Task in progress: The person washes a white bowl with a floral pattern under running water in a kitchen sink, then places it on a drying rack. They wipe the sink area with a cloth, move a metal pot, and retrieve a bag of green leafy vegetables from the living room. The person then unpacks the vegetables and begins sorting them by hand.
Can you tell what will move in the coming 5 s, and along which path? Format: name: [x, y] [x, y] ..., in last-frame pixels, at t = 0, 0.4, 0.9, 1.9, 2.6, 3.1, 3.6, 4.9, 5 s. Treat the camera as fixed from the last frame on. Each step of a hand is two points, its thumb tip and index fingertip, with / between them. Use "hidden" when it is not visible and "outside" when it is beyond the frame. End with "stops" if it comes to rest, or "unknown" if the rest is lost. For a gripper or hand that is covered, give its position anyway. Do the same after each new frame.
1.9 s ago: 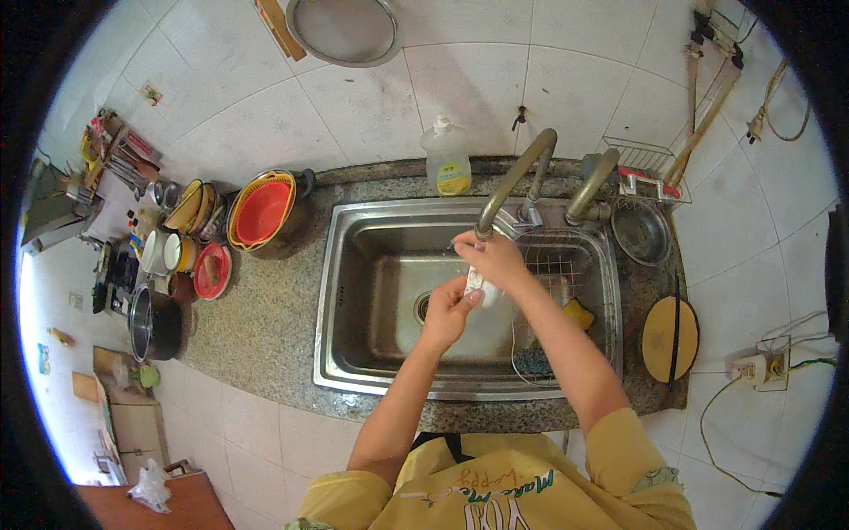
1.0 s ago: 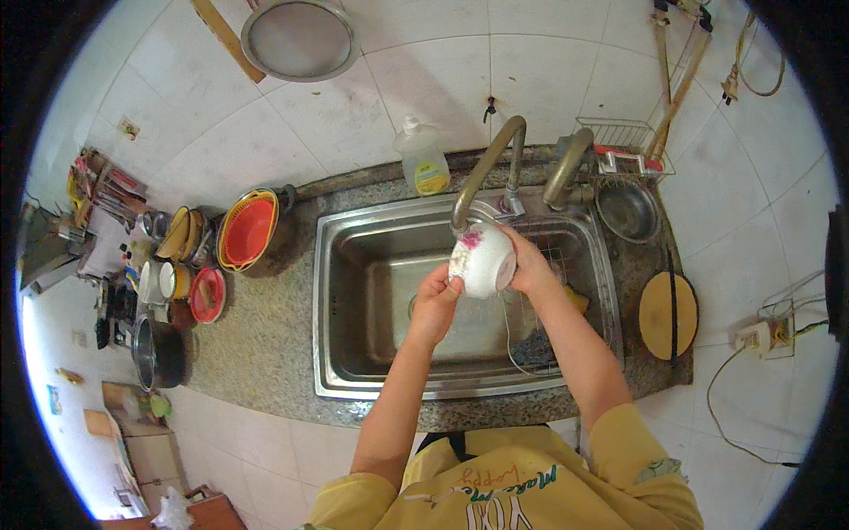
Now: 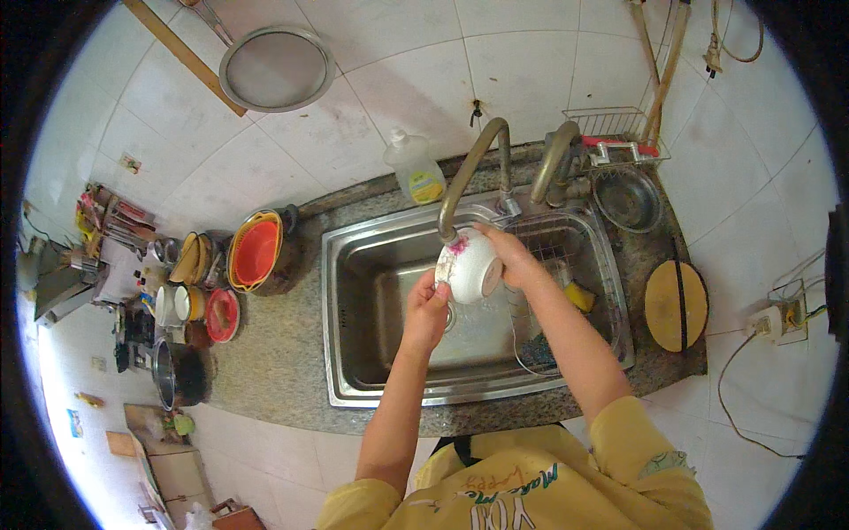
white bowl with floral pattern: [468, 265] [479, 266] [485, 263] [469, 245] [455, 259] [442, 251] [449, 265] [451, 260] [449, 258]
left hand: [448, 282]/[455, 268] [440, 268]/[452, 255] [478, 251]/[470, 230] [453, 261]/[448, 242] [430, 275]/[435, 261] [431, 271]/[434, 256] [415, 280]/[427, 260] [435, 275]/[439, 266] [435, 274]/[439, 265]
right hand: [474, 227]/[463, 237] [505, 227]/[490, 235] [496, 237]/[495, 259] [498, 241]/[483, 233] [475, 216]/[458, 222] [434, 254]/[469, 216] [461, 226]/[446, 227] [476, 232]/[462, 235] [472, 232]/[460, 235]

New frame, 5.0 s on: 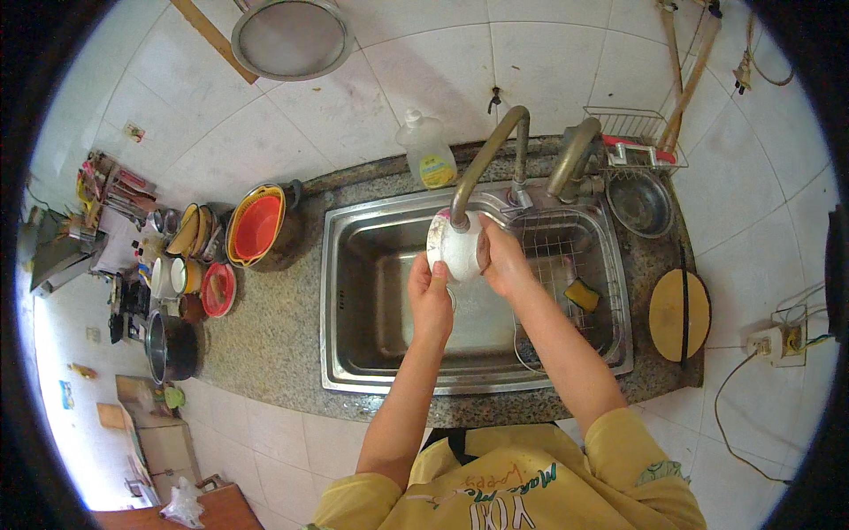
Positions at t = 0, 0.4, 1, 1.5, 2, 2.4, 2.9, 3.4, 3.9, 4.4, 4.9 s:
white bowl with floral pattern: [456, 245] [449, 245] [462, 249] [479, 255] [458, 243] [486, 252] [466, 253] [485, 256] [475, 255] [483, 251] [486, 268]
left hand: [441, 260]/[446, 251] [420, 254]/[431, 240] [459, 263]/[462, 257] [466, 272]/[470, 267] [437, 247]/[447, 238] [476, 271]/[480, 269] [481, 246]/[485, 230] [492, 303]/[511, 282] [502, 245]/[498, 246] [499, 257]/[497, 255] [493, 244]/[493, 236]
right hand: [482, 221]/[469, 222] [466, 266]/[470, 220] [469, 217]/[474, 218] [480, 220]/[470, 228] [476, 271]/[476, 218] [501, 216]/[488, 225] [492, 232]/[491, 228] [497, 229]/[503, 224] [494, 234]/[498, 225] [499, 226]/[504, 223] [499, 235]/[494, 238]

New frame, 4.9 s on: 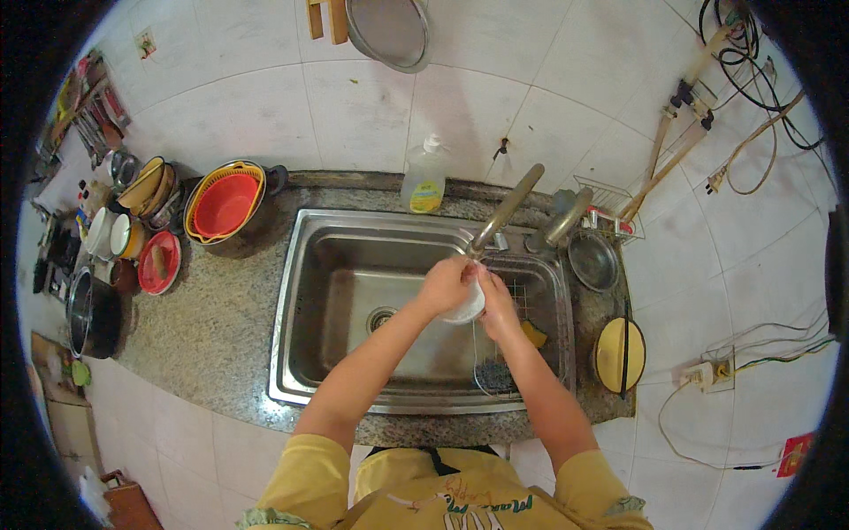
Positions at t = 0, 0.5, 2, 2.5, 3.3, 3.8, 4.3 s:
white bowl with floral pattern: [462, 297] [452, 297] [438, 271] [464, 268] [461, 290] [471, 265] [466, 278]
left hand: [473, 277]/[472, 269] [474, 314]/[471, 320] [413, 290]/[407, 279] [444, 298]/[442, 262] [457, 250]/[465, 260] [445, 276]/[457, 264] [451, 295]/[456, 290]
right hand: [482, 269]/[471, 271] [478, 274]/[469, 278] [453, 293]/[448, 272] [488, 261]/[480, 261] [495, 280]/[481, 280] [492, 261]/[477, 249] [487, 259]/[472, 257]

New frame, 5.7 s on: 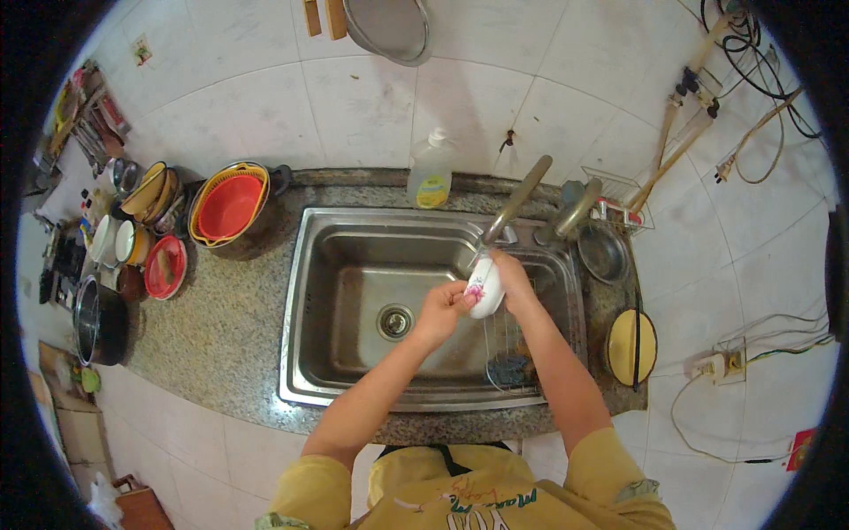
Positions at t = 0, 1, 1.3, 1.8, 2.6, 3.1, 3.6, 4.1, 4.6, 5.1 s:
white bowl with floral pattern: [484, 286] [469, 284] [474, 284] [484, 282] [464, 261] [471, 256] [462, 266] [450, 271] [465, 281] [465, 282]
left hand: [472, 296]/[477, 288] [446, 260]/[459, 258] [483, 258]/[481, 255] [474, 259]/[474, 252] [443, 265]/[455, 251] [462, 272]/[468, 265] [470, 298]/[472, 293] [478, 272]/[482, 271] [484, 289]/[478, 282] [461, 255]/[452, 254]
right hand: [492, 255]/[481, 258] [497, 258]/[480, 260] [500, 252]/[480, 263] [501, 249]/[489, 272] [489, 268]/[471, 260] [470, 266]/[476, 260] [470, 254]/[480, 236] [480, 252]/[476, 251] [489, 257]/[486, 254] [486, 260]/[479, 260]

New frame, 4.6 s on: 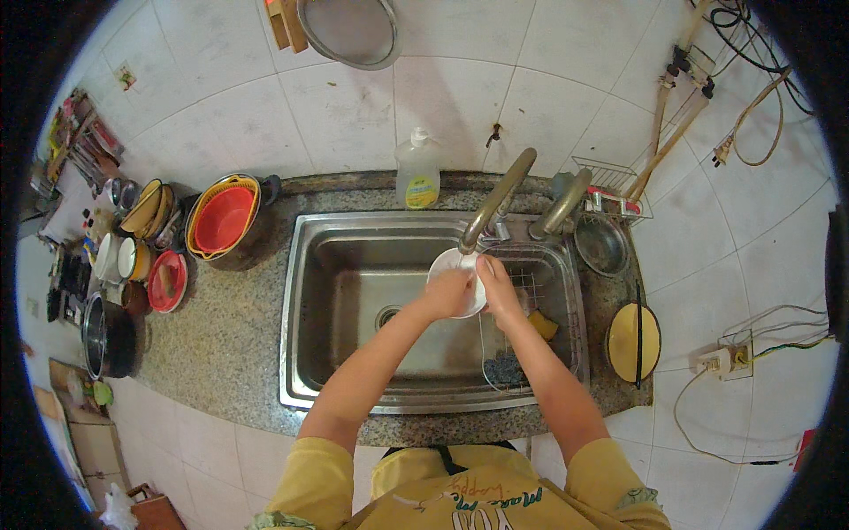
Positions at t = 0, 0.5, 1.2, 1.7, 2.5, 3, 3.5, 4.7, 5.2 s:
white bowl with floral pattern: [456, 282] [456, 283] [463, 270] [451, 296] [461, 274] [463, 275] [454, 275] [451, 271] [447, 261]
left hand: [476, 289]/[471, 282] [450, 256]/[442, 255] [438, 278]/[442, 254] [443, 275]/[443, 273] [435, 278]/[439, 256] [441, 282]/[438, 275] [438, 282]/[443, 261] [430, 280]/[429, 259] [427, 278]/[424, 247]
right hand: [478, 257]/[477, 254] [476, 260]/[471, 260] [473, 286]/[477, 273] [469, 296]/[471, 291] [467, 279]/[469, 268] [488, 269]/[487, 260] [466, 281]/[466, 265] [474, 269]/[473, 260] [477, 267]/[463, 274]

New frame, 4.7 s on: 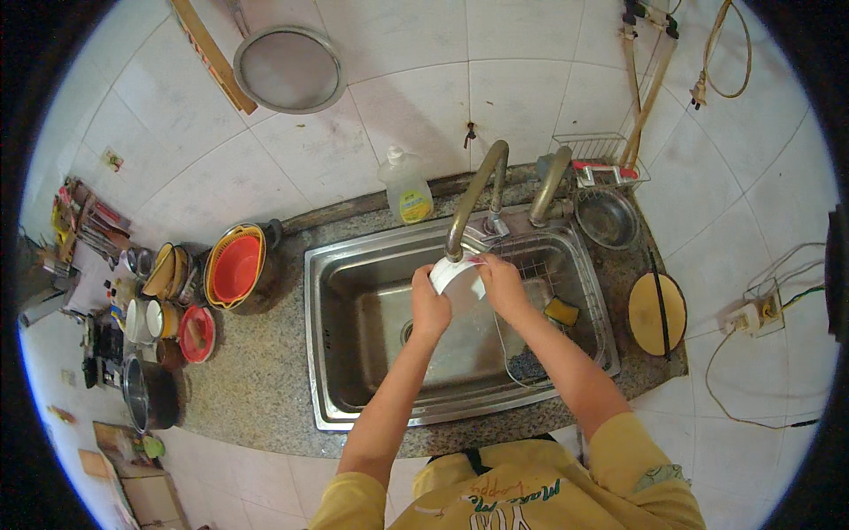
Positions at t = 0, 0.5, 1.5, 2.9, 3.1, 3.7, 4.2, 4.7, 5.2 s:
left hand: [438, 289]/[433, 269] [434, 288]/[424, 259] [436, 244]/[451, 245] [455, 298]/[456, 284] [432, 286]/[440, 272] [418, 285]/[430, 269] stops
right hand: [479, 269]/[478, 261] [482, 266]/[471, 277] [484, 267]/[474, 269] [476, 241]/[464, 252] [484, 244]/[471, 249] [466, 286]/[465, 240] [455, 262]/[472, 239] [457, 278]/[460, 240] [471, 254]/[466, 238]

